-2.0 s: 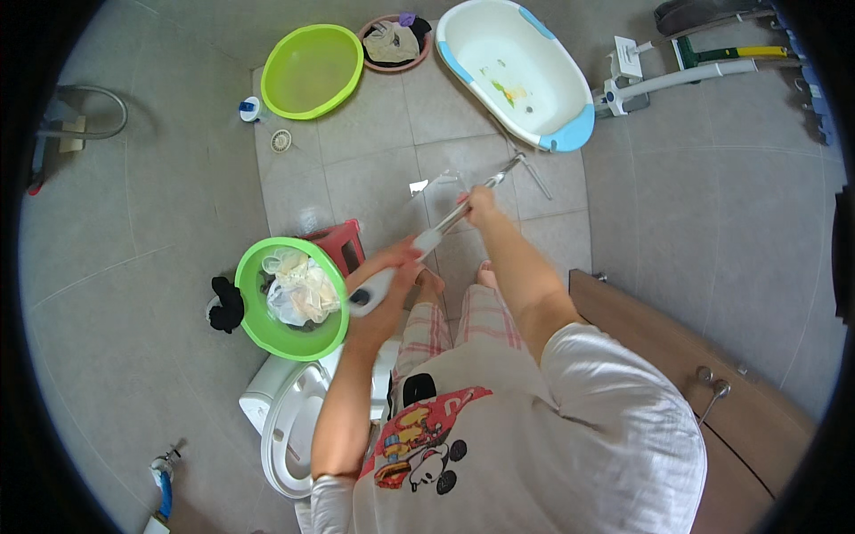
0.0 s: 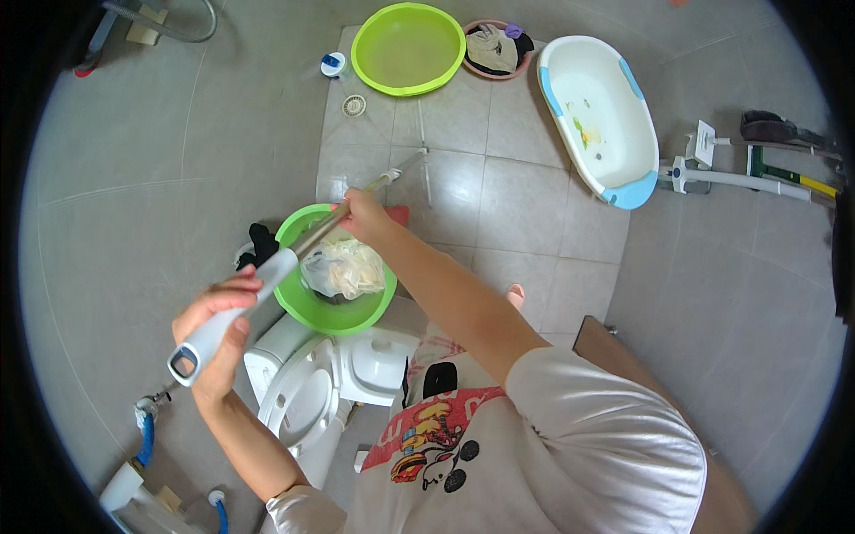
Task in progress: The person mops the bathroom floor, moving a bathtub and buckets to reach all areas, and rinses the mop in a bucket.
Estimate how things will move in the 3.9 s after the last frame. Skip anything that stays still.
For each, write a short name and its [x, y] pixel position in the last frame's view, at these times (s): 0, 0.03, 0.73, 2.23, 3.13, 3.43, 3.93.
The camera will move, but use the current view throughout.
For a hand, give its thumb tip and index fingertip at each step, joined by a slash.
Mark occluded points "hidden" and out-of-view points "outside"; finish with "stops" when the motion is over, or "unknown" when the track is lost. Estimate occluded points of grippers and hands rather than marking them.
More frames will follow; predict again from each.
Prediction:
long-handled floor squeegee: [330, 224] [333, 227] [378, 221] [525, 309] [390, 22] [377, 19] [344, 31]
left hand: [250, 319]/[252, 298] [255, 329]/[257, 307] [323, 294]/[331, 269] [507, 284]/[505, 286] [397, 29]/[398, 38] [388, 28]/[391, 40] [375, 33]/[368, 43]
right hand: [344, 192]/[342, 192] [348, 198]/[346, 199] [394, 190]/[391, 194] [636, 290]/[620, 299] outside outside outside

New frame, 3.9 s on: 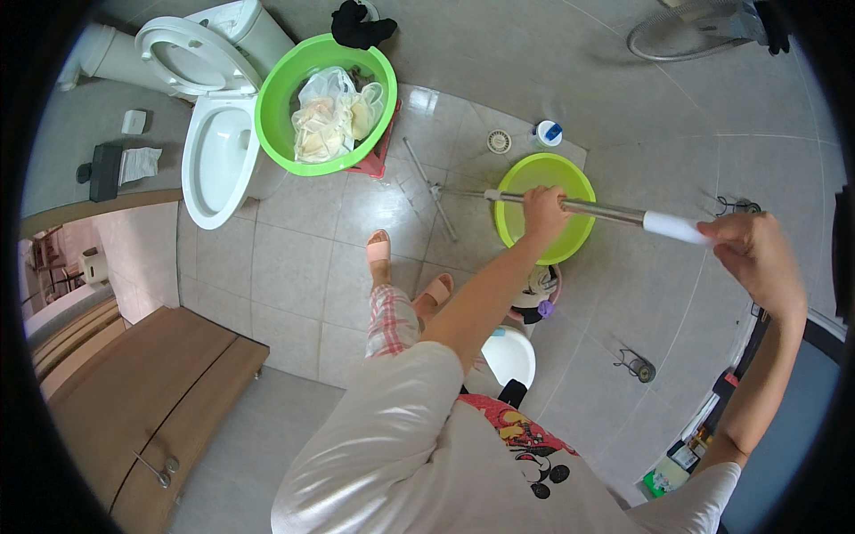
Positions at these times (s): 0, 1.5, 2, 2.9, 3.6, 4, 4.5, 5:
long-handled floor squeegee: [574, 206] [406, 26] [510, 23] [523, 23] stops
black cloth: [359, 27] [359, 27] [359, 27] [359, 27] [341, 27] [354, 29] outside outside
left hand: [566, 209]/[557, 199] [466, 159]/[454, 137] [352, 203]/[349, 198] [318, 223]/[323, 226] [320, 209]/[326, 214] [323, 174]/[328, 178] [324, 65]/[284, 39] [404, 19]/outside
right hand: [722, 247]/[708, 225] outside outside [493, 63]/[510, 56] [349, 56]/[368, 20] [371, 43]/[381, 34] [356, 13]/[360, 9] outside

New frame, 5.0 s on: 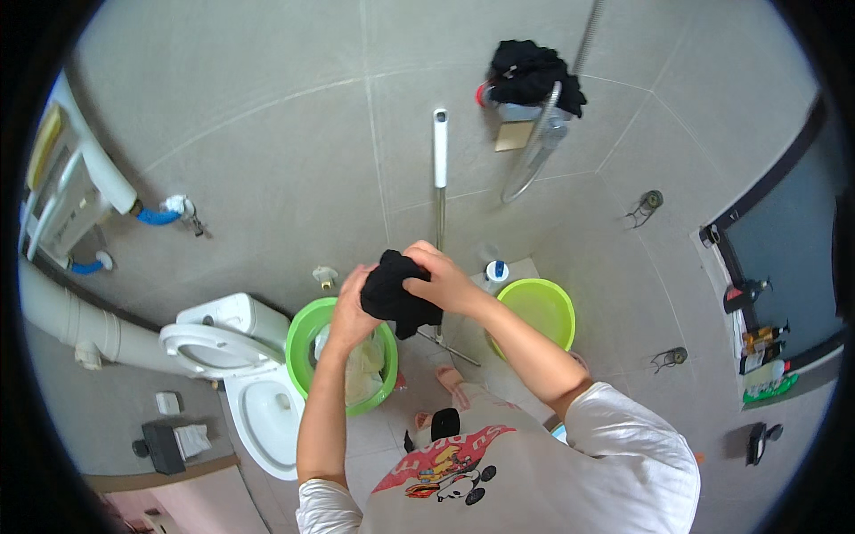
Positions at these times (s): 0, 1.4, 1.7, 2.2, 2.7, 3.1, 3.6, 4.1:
black cloth: [398, 292] [666, 368] [739, 308] [720, 260] [699, 290] hidden hidden hidden
red plastic stool: [399, 380] [399, 380] [399, 380] [399, 380] [399, 380] [399, 380] [364, 383] [338, 385]
left hand: [389, 306]/[377, 271] [635, 362]/[634, 349] [676, 307]/[667, 285] [515, 330]/[509, 328] [371, 438]/[386, 436] [344, 447]/[361, 440] [338, 419]/[353, 411] [348, 402]/[357, 388]
right hand: [407, 289]/[401, 270] [626, 369]/[656, 356] [720, 303]/[730, 301] [700, 275]/[718, 266] [458, 325]/[458, 329] [390, 306]/[400, 307] [357, 283]/[361, 291] [345, 285]/[348, 293]

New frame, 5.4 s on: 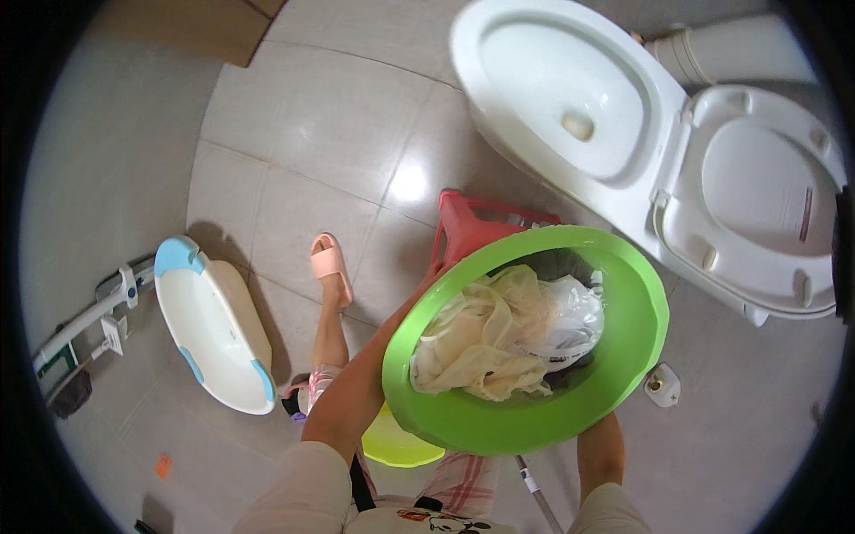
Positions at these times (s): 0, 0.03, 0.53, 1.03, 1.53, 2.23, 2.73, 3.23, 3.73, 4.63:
long-handled floor squeegee: [545, 509] [545, 509] [545, 509] [545, 509] [545, 509] [545, 509] [545, 509] [545, 509] hidden outside
green basin of laundry: [525, 339] [524, 339] [509, 396] outside outside outside stops
red plastic stool: [474, 231] [470, 231] [359, 217] hidden hidden hidden [553, 453] stops
left hand: [431, 255]/[456, 257] [427, 255]/[452, 257] [327, 293]/[363, 277] [258, 391]/[286, 366] [282, 386]/[301, 366] outside/[496, 522] outside outside outside outside
right hand: [603, 307]/[588, 300] [604, 305]/[589, 298] [644, 317]/[623, 304] [704, 376]/[677, 346] [709, 341]/[678, 314] [632, 497]/[640, 470] outside outside unknown

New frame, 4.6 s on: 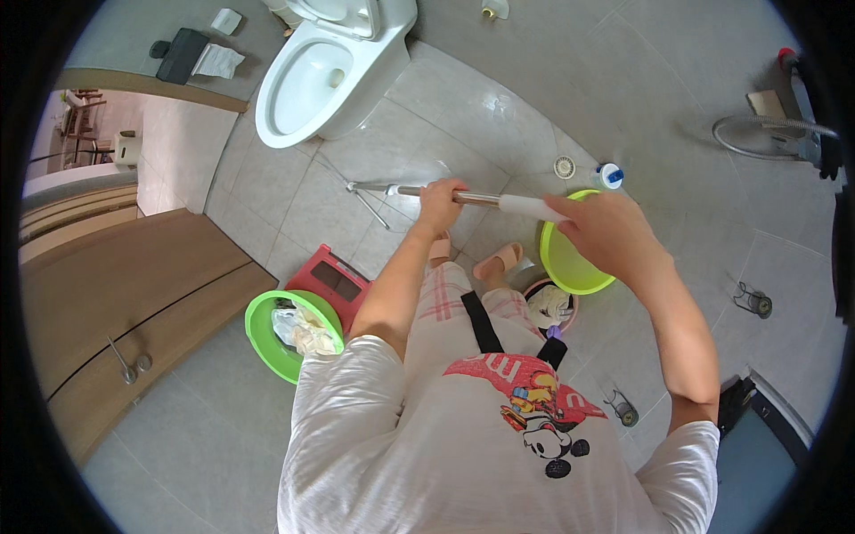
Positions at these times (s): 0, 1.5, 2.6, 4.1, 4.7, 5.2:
long-handled floor squeegee: [468, 198] [551, 220] [528, 81] [490, 248] [641, 262] [511, 213]
left hand: [464, 197]/[465, 190] [546, 217]/[552, 212] [542, 82]/[530, 74] [516, 264]/[511, 256] [673, 291]/[669, 285] [538, 235]/[539, 224]
right hand: [577, 226]/[563, 202] [645, 295]/[642, 269] [630, 89]/[620, 77] [608, 307]/[601, 291] [739, 356]/[741, 337] [629, 304]/[625, 284]

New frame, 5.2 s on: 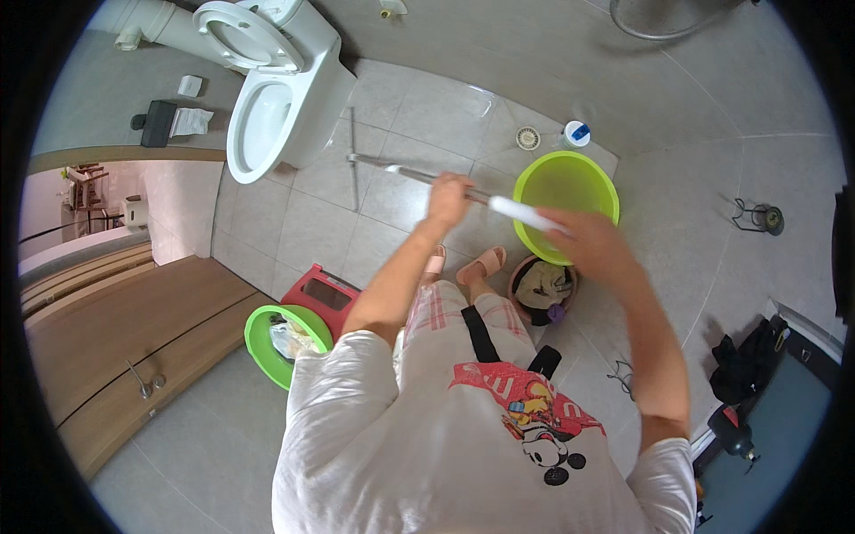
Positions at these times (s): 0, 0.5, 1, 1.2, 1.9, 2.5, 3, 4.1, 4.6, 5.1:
long-handled floor squeegee: [465, 191] [507, 192] [509, 187] [476, 152] [577, 261] [504, 231] [645, 221] [463, 168] [387, 271] [424, 220]
left hand: [472, 198]/[471, 187] [524, 209]/[527, 201] [519, 204]/[526, 195] [484, 167]/[489, 160] [575, 285]/[579, 282] [513, 242]/[514, 230] [648, 242]/[650, 235] [497, 134]/[472, 133] [373, 268]/[377, 267] [446, 196]/[436, 189]
right hand: [556, 234]/[548, 213] [600, 267]/[595, 240] [603, 273]/[601, 251] [553, 209]/[551, 193] [635, 372]/[635, 358] [608, 265]/[600, 249] [745, 293]/[741, 271] [478, 181]/[466, 170] [402, 276]/[404, 273] [431, 242]/[433, 239]

